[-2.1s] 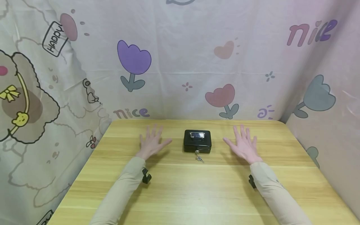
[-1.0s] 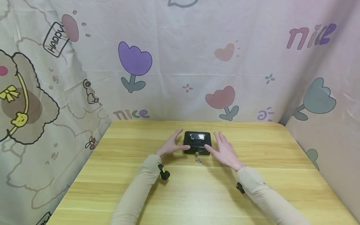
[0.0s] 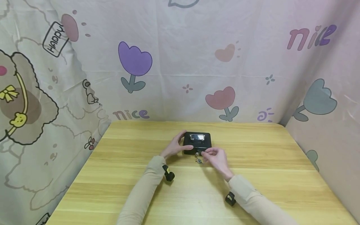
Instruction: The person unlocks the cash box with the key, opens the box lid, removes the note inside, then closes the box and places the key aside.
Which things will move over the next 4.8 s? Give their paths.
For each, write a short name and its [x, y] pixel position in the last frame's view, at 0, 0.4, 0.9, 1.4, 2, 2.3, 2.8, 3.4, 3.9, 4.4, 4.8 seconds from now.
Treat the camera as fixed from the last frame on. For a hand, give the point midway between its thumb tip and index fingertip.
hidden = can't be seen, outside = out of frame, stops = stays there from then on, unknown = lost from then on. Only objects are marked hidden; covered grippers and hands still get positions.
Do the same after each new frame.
right hand: [200, 155] [196, 158] [195, 157] [195, 159] [196, 159] [198, 158] [203, 149] [209, 143] stops

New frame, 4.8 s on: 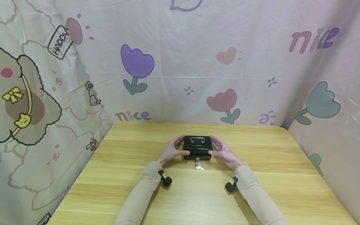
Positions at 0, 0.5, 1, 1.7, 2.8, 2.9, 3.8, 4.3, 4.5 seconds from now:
left hand: [183, 145] [183, 140] [181, 137] [180, 137] [183, 140] [184, 142] [185, 149] stops
right hand: [208, 145] [208, 142] [208, 137] [209, 134] [209, 135] [209, 136] [203, 140] [196, 146] [194, 148]

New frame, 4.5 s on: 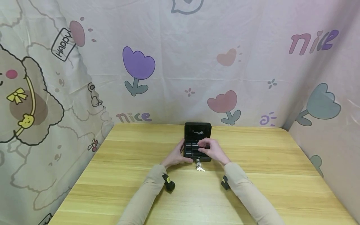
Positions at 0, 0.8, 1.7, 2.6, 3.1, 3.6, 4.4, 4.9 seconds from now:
black coin tray: [197, 149] [197, 150] [197, 149] [199, 147] [206, 147] [215, 144] [226, 145] [226, 145]
right hand: [194, 149] [193, 152] [193, 151] [197, 149] [203, 149] [213, 148] [224, 148] [224, 149]

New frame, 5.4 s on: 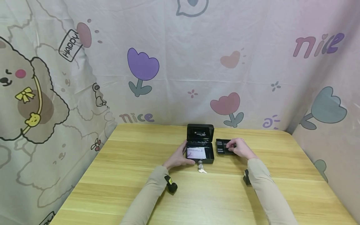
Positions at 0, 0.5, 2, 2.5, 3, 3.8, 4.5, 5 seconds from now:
right hand: [226, 150] [226, 150] [222, 149] [214, 150] [204, 151] [193, 151] stops

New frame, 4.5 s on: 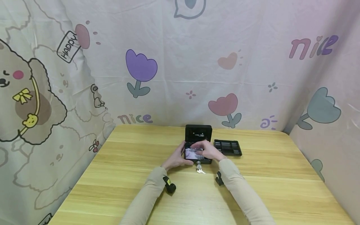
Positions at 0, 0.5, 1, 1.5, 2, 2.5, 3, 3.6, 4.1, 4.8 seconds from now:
folded purple banknote: [193, 154] [193, 154] [193, 154] [193, 154] [193, 154] [193, 153] [195, 152] [198, 149] [204, 152] [217, 159]
right hand: [190, 152] [189, 153] [189, 153] [189, 153] [189, 152] [190, 151] [191, 147] [195, 143] [200, 146] [212, 154]

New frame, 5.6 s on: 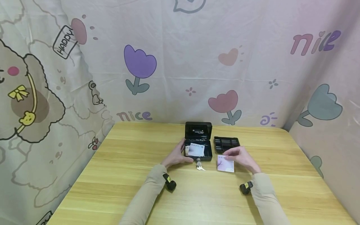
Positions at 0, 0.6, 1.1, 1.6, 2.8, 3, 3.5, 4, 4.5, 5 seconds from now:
right hand: [222, 158] [220, 160] [219, 160] [220, 160] [221, 157] [220, 156] [215, 152] [211, 146] [203, 145] [196, 146]

